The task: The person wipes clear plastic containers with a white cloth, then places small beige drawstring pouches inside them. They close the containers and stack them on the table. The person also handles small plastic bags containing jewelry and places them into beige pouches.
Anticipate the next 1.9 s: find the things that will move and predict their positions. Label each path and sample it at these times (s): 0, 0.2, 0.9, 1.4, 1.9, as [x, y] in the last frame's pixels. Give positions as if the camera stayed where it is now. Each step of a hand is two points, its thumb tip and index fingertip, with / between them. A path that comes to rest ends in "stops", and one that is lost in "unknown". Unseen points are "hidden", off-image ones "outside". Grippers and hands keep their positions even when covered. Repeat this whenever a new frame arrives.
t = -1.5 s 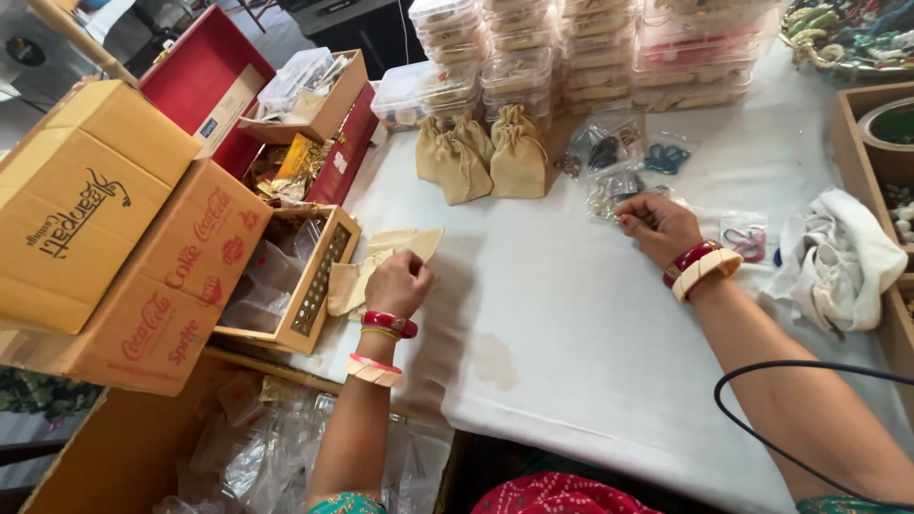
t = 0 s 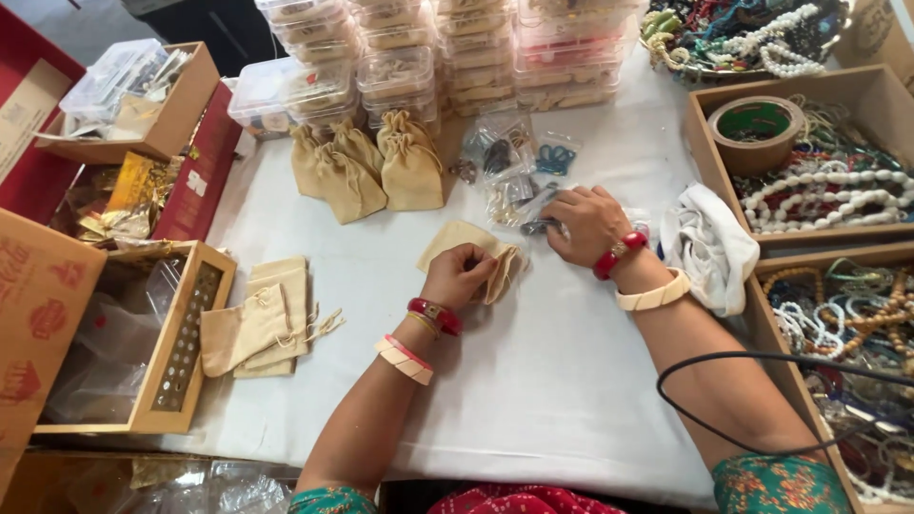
beige drawstring pouch: [468, 254] [461, 255] [473, 286] [478, 278] [466, 285]
small plastic bag of dark jewelry: [538, 223] [508, 257] [480, 281] [479, 283] hidden
left hand: [494, 261]/[491, 268] [488, 260]/[486, 267] [474, 249]/[476, 256] [464, 251]/[470, 255] [454, 251]/[455, 225]
right hand: [549, 230]/[548, 214] [525, 250]/[511, 242] [480, 281]/[481, 277] [509, 257]/[510, 249] [509, 257]/[503, 257]

